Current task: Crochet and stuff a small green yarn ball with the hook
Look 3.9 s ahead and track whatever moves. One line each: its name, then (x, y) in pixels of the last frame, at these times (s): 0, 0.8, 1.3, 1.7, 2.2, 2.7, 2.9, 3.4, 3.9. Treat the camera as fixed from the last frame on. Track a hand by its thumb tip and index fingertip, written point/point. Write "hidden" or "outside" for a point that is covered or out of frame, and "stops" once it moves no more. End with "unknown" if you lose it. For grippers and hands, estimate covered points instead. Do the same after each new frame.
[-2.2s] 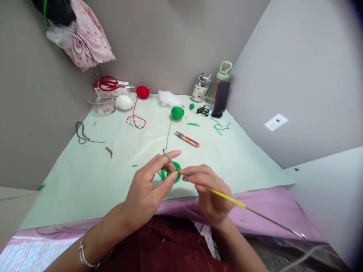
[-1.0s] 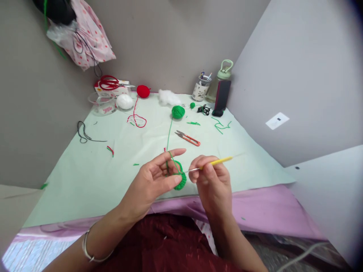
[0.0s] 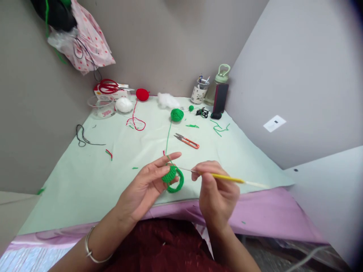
yellow-handled crochet hook: (226, 178) (205, 165) (201, 176) (201, 175) (208, 173) (208, 165) (211, 161) (223, 178) (197, 224)
small green crocheted piece: (170, 175) (179, 180) (175, 177) (178, 180) (177, 179) (172, 176) (171, 176) (169, 176) (171, 170)
left hand: (177, 167)/(183, 157) (182, 181)/(181, 150) (184, 182)/(177, 145) (182, 184)/(181, 170) (178, 178)/(172, 146) (176, 173)/(172, 145) (175, 173)/(173, 148) (170, 174)/(174, 152) (178, 166)/(172, 147)
right hand: (199, 173)/(192, 170) (193, 165)/(187, 166) (177, 176)/(179, 174) (180, 177)/(188, 179) (186, 170)/(181, 169) (195, 164)/(189, 166) (200, 161)/(193, 166) (195, 176)/(184, 179) (178, 183)/(162, 185)

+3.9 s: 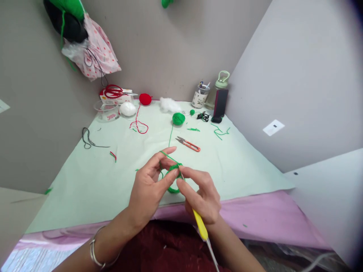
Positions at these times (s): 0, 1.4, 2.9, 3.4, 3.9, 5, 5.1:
yellow-handled crochet hook: (199, 221) (216, 166) (220, 166) (220, 214) (226, 186) (204, 207) (210, 202)
small green crocheted piece: (175, 171) (178, 181) (178, 183) (173, 177) (173, 178) (167, 175) (169, 174)
left hand: (181, 167)/(175, 149) (182, 176)/(183, 153) (182, 182)/(181, 149) (176, 175)/(179, 159) (177, 176)/(177, 172) (171, 172)/(174, 157) (173, 171)/(172, 152)
right hand: (181, 183)/(167, 184) (202, 165)/(195, 169) (205, 170)/(197, 173) (190, 190)/(180, 189) (197, 182)/(188, 181) (181, 186)/(172, 182) (186, 184)/(177, 182)

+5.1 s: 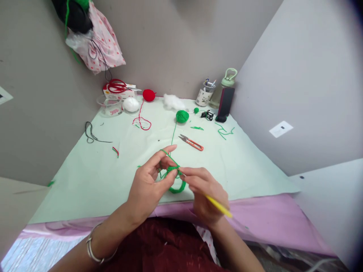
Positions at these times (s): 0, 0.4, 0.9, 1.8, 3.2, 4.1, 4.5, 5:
yellow-handled crochet hook: (217, 204) (227, 182) (202, 218) (215, 201) (222, 182) (224, 172) (228, 193) (195, 217)
small green crocheted piece: (173, 172) (176, 175) (170, 173) (177, 179) (178, 178) (180, 184) (177, 180) (181, 177)
left hand: (177, 169)/(177, 150) (179, 172)/(180, 157) (174, 171)/(177, 159) (183, 170)/(183, 152) (183, 169)/(188, 158) (185, 180)/(186, 157) (181, 178)/(189, 165) (188, 177)/(184, 153)
right hand: (191, 184)/(182, 181) (201, 177)/(191, 177) (181, 185)/(172, 181) (190, 181)/(184, 177) (198, 174)/(191, 171) (206, 173)/(196, 175) (199, 184)/(189, 182) (186, 185)/(175, 184)

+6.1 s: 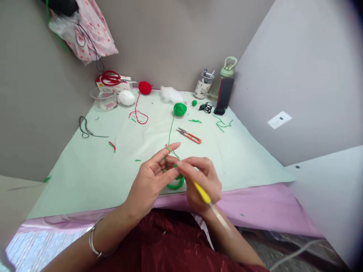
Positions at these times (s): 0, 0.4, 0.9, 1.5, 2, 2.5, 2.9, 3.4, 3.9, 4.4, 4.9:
yellow-handled crochet hook: (201, 191) (212, 162) (211, 161) (207, 162) (213, 175) (222, 157) (222, 162) (221, 143) (247, 97) hidden hidden
small green crocheted piece: (177, 172) (177, 173) (178, 171) (182, 174) (186, 181) (180, 169) (183, 172) (185, 173) (166, 152) (168, 129) (163, 131)
coil of green yarn: (175, 184) (175, 184) (175, 184) (175, 184) (175, 184) (175, 184) (175, 184) (175, 184) (157, 178) (144, 162) (150, 138)
left hand: (184, 166)/(180, 145) (181, 164)/(184, 150) (184, 168)/(182, 144) (187, 165)/(185, 147) (196, 171)/(179, 170) (182, 169)/(177, 142) (188, 171)/(180, 144) (194, 178)/(190, 162) (177, 145)/(173, 145) (173, 122)/(170, 127) (167, 132)/(166, 135)
right hand: (183, 170)/(178, 164) (198, 159)/(190, 161) (195, 160)/(189, 160) (192, 161)/(187, 159) (192, 159)/(187, 156) (214, 160)/(206, 162) (215, 166)/(210, 169) (204, 135)/(199, 131) (238, 89)/(230, 98) (188, 122)/(184, 119) (178, 124)/(182, 131)

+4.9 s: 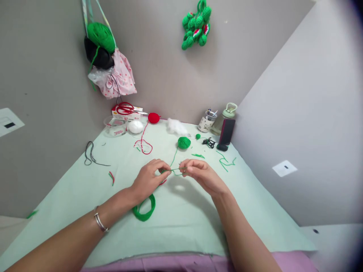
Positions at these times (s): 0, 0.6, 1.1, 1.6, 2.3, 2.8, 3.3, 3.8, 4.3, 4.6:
small green crocheted piece: (167, 171) (162, 170) (170, 163) (193, 158) (160, 187) (160, 179) (173, 153) (174, 145) (171, 142) (165, 154)
left hand: (170, 171)/(169, 174) (166, 167)/(168, 171) (166, 162)/(173, 162) (182, 198)/(190, 189) (155, 157)/(154, 161) (167, 157)/(169, 161) (170, 158)/(169, 156) (173, 145)/(171, 147) (171, 143)/(173, 143) (164, 155)/(169, 155)
right hand: (183, 169)/(186, 175) (196, 199)/(194, 212) (186, 157)/(178, 158) (195, 154)/(186, 153) (195, 161)/(190, 164) (159, 186)/(157, 182) (176, 153)/(177, 161) (173, 152)/(168, 154) (172, 146)/(172, 156) (177, 131)/(176, 133)

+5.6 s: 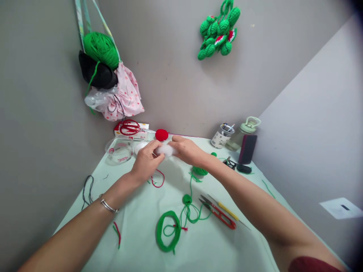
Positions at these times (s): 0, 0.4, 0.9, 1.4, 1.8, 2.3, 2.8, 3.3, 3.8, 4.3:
small green crocheted piece: (187, 199) (187, 199) (187, 199) (187, 204) (196, 193) (193, 186) (198, 192) (202, 197) (207, 190) (201, 190)
white stuffing clump: (166, 150) (180, 138) (185, 141) stops
white stuffing tuft: hidden (166, 150) (151, 152) (173, 192) (180, 197) (182, 195) (187, 199) (200, 201) (197, 201) (193, 197)
left hand: (165, 156)/(164, 150) (163, 150)/(159, 146) (158, 151)/(160, 139) (192, 177)/(182, 187) (198, 190)/(194, 190) (194, 184)/(189, 183) (196, 182)/(192, 182) (205, 191)/(213, 192) (208, 199)/(199, 194) (201, 196)/(197, 190)
right hand: (172, 151)/(168, 151) (186, 137)/(181, 138) (178, 179)/(172, 183) (191, 205)/(188, 203) (197, 201)/(198, 182) (211, 186)/(209, 199) (197, 195)/(201, 209) (201, 196)/(205, 209) (205, 193)/(212, 207) (204, 197)/(206, 206)

